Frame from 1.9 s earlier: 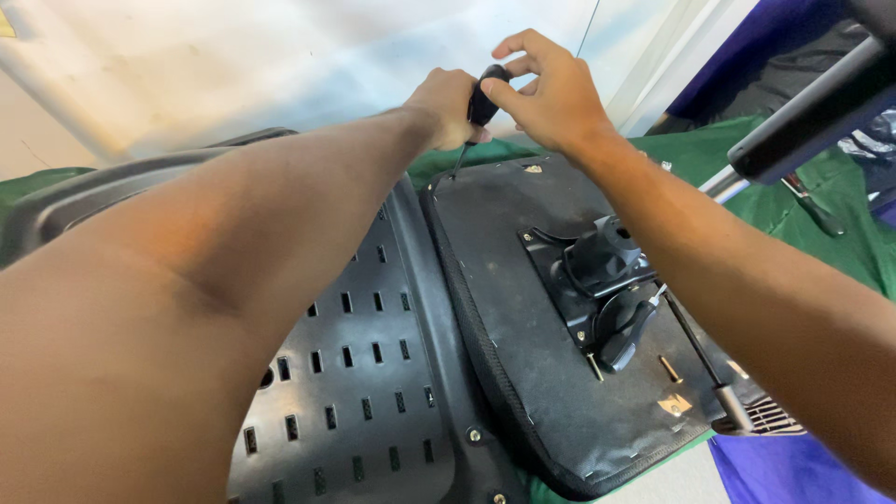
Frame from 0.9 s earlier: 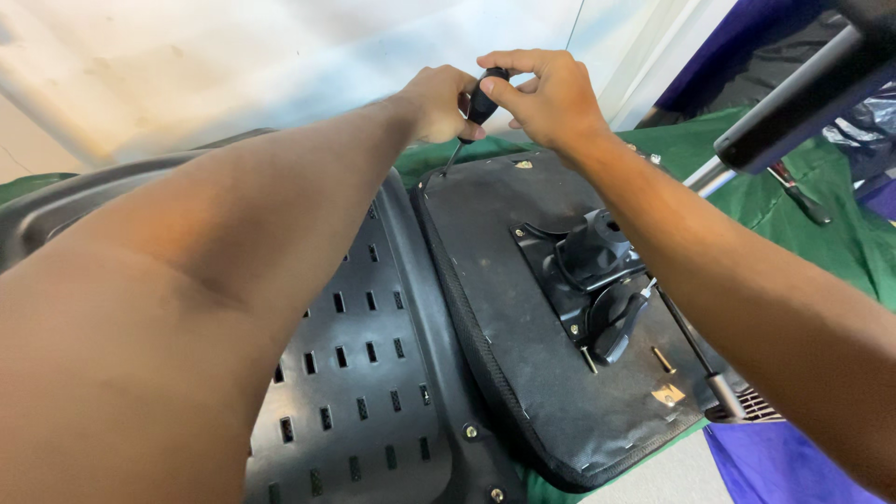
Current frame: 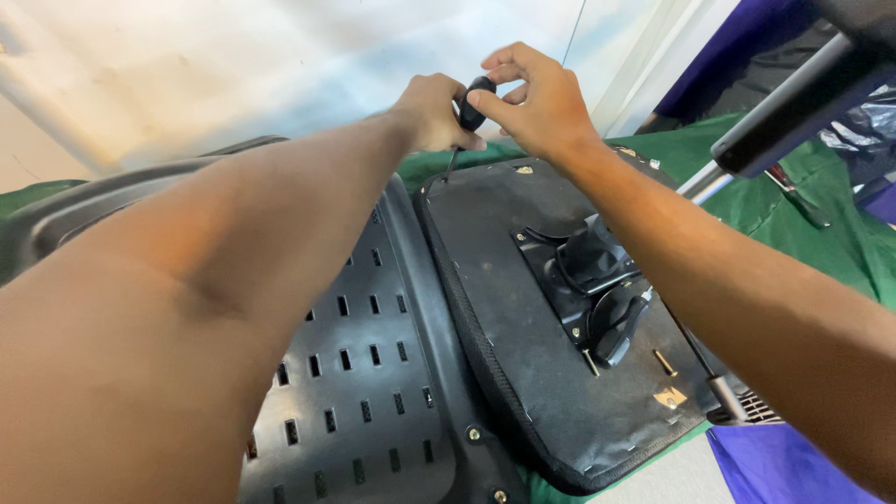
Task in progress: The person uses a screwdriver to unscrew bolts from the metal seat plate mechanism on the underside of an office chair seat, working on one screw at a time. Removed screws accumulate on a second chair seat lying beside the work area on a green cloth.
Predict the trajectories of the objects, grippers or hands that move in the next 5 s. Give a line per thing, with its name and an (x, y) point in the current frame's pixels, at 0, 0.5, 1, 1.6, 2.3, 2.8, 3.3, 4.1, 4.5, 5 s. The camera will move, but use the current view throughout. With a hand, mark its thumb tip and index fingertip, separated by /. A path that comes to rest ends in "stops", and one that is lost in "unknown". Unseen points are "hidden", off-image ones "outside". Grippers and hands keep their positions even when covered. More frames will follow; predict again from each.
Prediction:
black-handled screwdriver: (470, 115) (469, 116) (469, 118) (471, 120) (468, 124) (470, 128) stops
left hand: (479, 148)/(467, 114) (476, 145)/(468, 120) (476, 149)/(468, 131) (480, 152)/(475, 133) (477, 157)/(463, 139) (474, 158)/(470, 140) (472, 164)/(467, 148) (478, 164)/(463, 144) (473, 162)/(465, 144) (479, 161)/(478, 135)
right hand: (475, 100)/(485, 66) (475, 101)/(479, 71) (483, 106)/(482, 64) (479, 109)/(480, 77) (482, 110)/(476, 70) (481, 114)/(478, 90) (483, 122)/(478, 96) (478, 114)/(478, 89) stops

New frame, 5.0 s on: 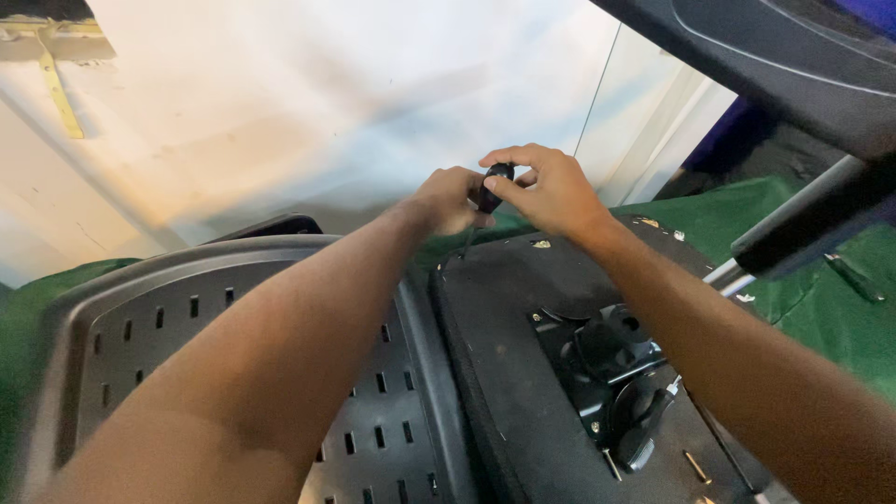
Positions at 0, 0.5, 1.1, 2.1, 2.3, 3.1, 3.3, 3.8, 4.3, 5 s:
left hand: (492, 224)/(492, 199) (495, 230)/(485, 200) (489, 227)/(480, 203) (493, 211)/(490, 196) (492, 211)/(488, 191) (494, 213)/(489, 198) (489, 214)/(484, 205) (495, 212)/(484, 194) (499, 210)/(487, 196) (502, 209)/(487, 199)
right hand: (490, 184)/(484, 163) (491, 185)/(496, 166) (491, 181)/(492, 158) (499, 169)/(486, 147) (492, 163)/(490, 148) (491, 167)/(484, 151) (490, 173)/(480, 152) (493, 167)/(492, 150) (501, 166)/(493, 148) (503, 168)/(496, 146)

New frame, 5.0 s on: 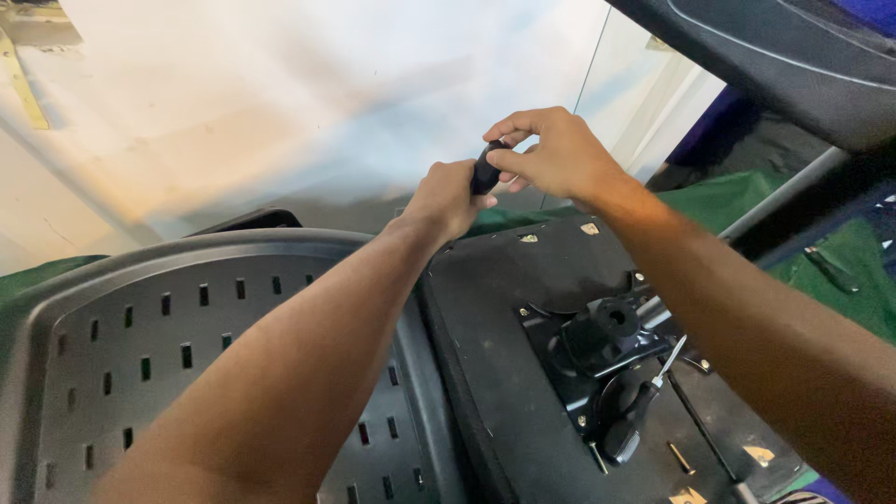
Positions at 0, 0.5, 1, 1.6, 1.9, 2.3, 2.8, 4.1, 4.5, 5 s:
black-handled screwdriver: (483, 178) (482, 182) (480, 183) (480, 190) (476, 185) (477, 182) (476, 184) (474, 186) (471, 184) (467, 189)
left hand: (494, 202)/(478, 191) (491, 204)/(478, 190) (492, 204)/(480, 194) (497, 213)/(481, 187) (485, 208)/(471, 192) (488, 210)/(471, 191) (487, 208)/(472, 189) (488, 211)/(471, 192) (476, 209)/(466, 193) (481, 214)/(471, 184)
right hand: (495, 159)/(489, 136) (496, 163)/(489, 142) (491, 164)/(487, 141) (485, 173)/(473, 152) (486, 172)/(465, 145) (484, 158)/(474, 137) (480, 164)/(472, 148) (470, 169)/(479, 146) (475, 168)/(474, 140) (469, 169)/(470, 145)

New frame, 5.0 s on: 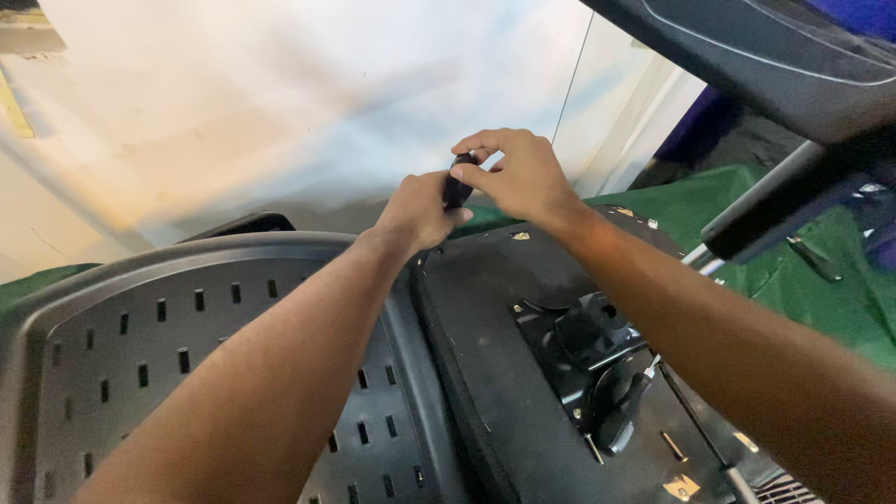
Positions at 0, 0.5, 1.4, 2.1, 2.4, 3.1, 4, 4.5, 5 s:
black-handled screwdriver: (455, 192) (453, 191) (451, 195) (455, 196) (458, 194) (458, 192) (472, 186) stops
right hand: (456, 172)/(457, 148) (458, 171)/(460, 154) (456, 174)/(462, 154) (457, 182)/(462, 165) (463, 178)/(468, 160) (472, 179)/(464, 151) (483, 168)/(480, 151) (494, 178)/(474, 160) (487, 176)/(476, 158)

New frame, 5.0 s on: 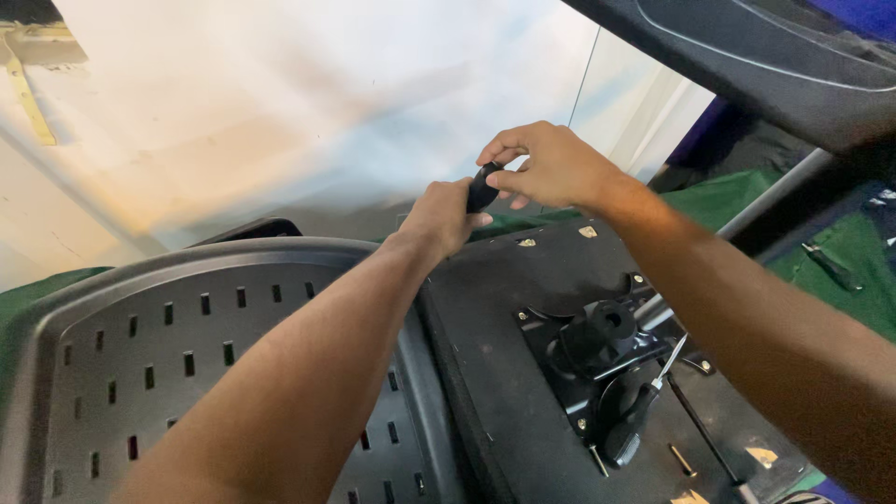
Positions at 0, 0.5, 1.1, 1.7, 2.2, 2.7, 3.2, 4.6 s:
right hand: (494, 182)/(483, 163) (496, 180)/(475, 166) (491, 170)/(482, 156) (489, 184)/(476, 166) (489, 180)/(479, 166) (484, 174)/(478, 163) (490, 173)/(488, 161) (465, 190)/(458, 170)

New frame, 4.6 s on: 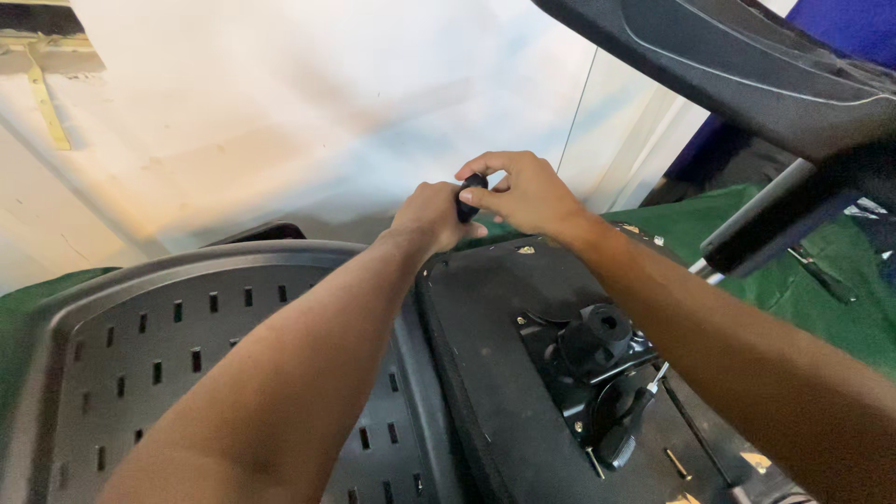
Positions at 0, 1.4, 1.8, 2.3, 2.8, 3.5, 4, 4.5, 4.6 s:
right hand: (466, 197)/(460, 178) (469, 183)/(480, 172) (460, 193)/(476, 173) (466, 190)/(466, 163) (467, 190)/(471, 170) (467, 192)/(465, 166) (463, 209)/(481, 164) stops

